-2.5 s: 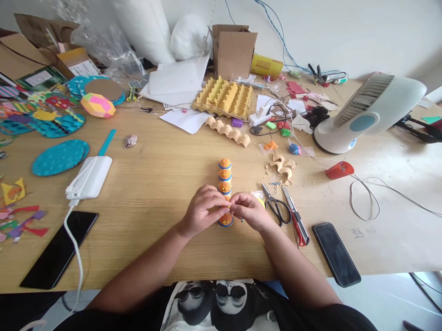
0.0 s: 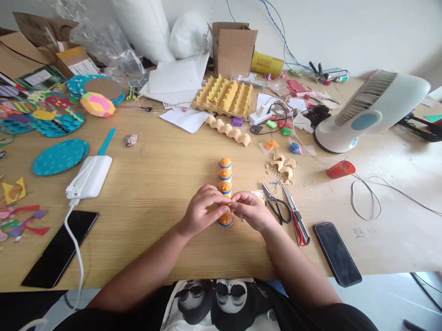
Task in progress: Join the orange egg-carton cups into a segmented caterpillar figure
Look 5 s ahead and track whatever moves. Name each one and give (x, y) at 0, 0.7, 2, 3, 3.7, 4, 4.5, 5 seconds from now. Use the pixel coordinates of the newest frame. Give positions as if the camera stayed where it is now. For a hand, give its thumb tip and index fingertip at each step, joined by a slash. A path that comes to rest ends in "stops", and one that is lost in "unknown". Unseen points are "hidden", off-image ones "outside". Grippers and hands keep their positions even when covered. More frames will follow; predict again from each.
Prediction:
right hand: (230, 205)/(231, 205) (230, 204)/(229, 205) (231, 202)/(229, 203) (229, 203)/(227, 204) (231, 201)/(231, 202) (239, 199)/(236, 201) (230, 201)/(230, 204) (232, 200)/(233, 204)

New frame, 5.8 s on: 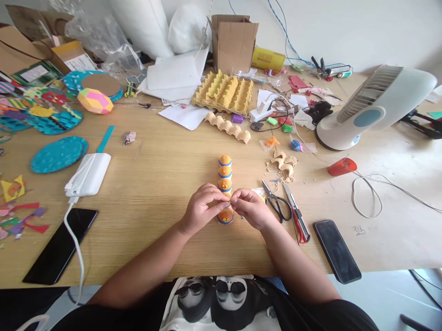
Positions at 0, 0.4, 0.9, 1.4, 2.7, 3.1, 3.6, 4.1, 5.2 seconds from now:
small yellow clay piece: (230, 201) (230, 200) (229, 199) (229, 200) (230, 198) (229, 199) (229, 198) (230, 198) (223, 167)
left hand: (228, 202)/(228, 201) (228, 201)/(228, 199) (229, 201)/(228, 200) (227, 201)/(227, 201) (227, 200)/(228, 200) (227, 200)/(228, 200) (227, 199)/(228, 200) (228, 201)/(228, 200) (219, 168)/(223, 166)
right hand: (231, 199)/(232, 203) (231, 197)/(232, 201) (231, 198)/(232, 202) (230, 197)/(231, 201) (231, 198)/(230, 202) (230, 199)/(230, 202) (230, 198)/(230, 200) (229, 199)/(230, 200) (229, 173)/(229, 175)

